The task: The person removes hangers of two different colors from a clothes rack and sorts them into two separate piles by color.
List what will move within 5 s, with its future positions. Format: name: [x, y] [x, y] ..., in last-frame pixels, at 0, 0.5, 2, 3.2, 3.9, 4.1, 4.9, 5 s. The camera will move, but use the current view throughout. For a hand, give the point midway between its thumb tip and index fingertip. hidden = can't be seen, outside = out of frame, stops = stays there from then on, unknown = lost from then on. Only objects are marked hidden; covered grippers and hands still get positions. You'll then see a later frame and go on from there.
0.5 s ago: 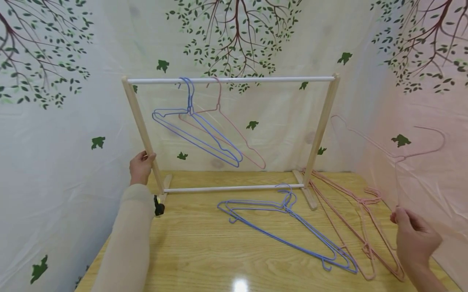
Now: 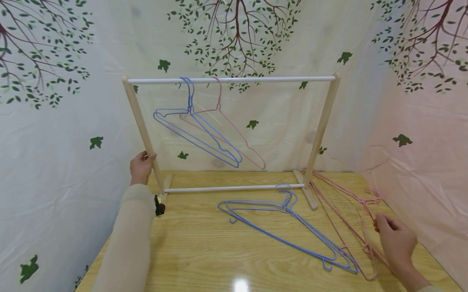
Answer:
pink wire hanger: [220, 130] [220, 130] [220, 130] [220, 130] [221, 131] [224, 129] [246, 122] [250, 124]
right hand: [375, 214] [365, 218] [355, 194] [254, 137] [241, 140] [244, 139] [270, 140] [273, 143]

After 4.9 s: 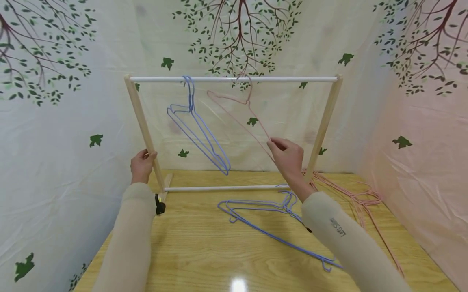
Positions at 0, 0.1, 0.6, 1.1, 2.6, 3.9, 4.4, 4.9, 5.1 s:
pink wire hanger: [247, 121] [252, 123] [272, 137] [299, 156] [378, 175] [343, 206] [345, 216] [344, 214] [348, 213]
right hand: [270, 140] [274, 143] [297, 160] [326, 180] [390, 203] [355, 213] [365, 212] [360, 203] [352, 197]

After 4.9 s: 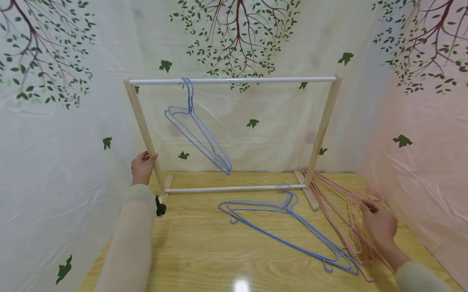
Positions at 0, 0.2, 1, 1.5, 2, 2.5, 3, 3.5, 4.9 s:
blue wire hanger: [198, 133] [198, 133] [198, 133] [198, 133] [198, 133] [198, 133] [201, 133] [213, 125] [280, 147]
right hand: [362, 202] [354, 196] [288, 162] [255, 143] [230, 143] [218, 144] [222, 139] [235, 135] [315, 170]

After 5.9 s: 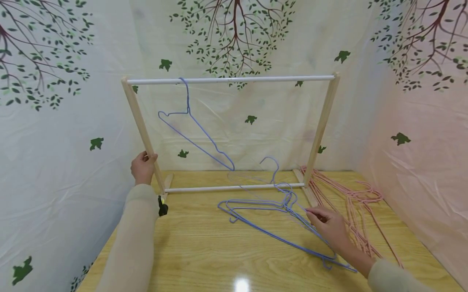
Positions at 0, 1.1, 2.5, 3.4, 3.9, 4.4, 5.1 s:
blue wire hanger: [276, 203] [276, 218] stops
blue wire hanger: [193, 133] [193, 133] [193, 133] [193, 133] [193, 133] [196, 129] [204, 121]
right hand: [307, 213] [307, 225] [284, 186] [233, 142] [212, 138] [211, 140] [222, 133]

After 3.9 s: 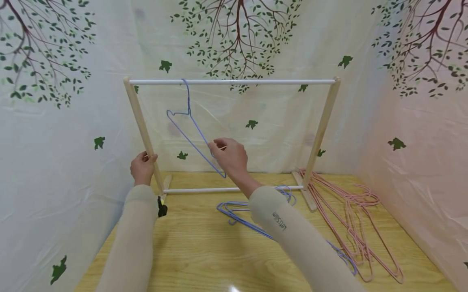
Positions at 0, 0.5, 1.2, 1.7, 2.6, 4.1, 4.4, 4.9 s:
blue wire hanger: [195, 137] [196, 133] [204, 124] [218, 121] [248, 146] [267, 209] [266, 216] [271, 221]
right hand: [212, 143] [211, 144] [223, 137] [244, 138] [282, 163] [300, 220] [298, 225] [303, 226]

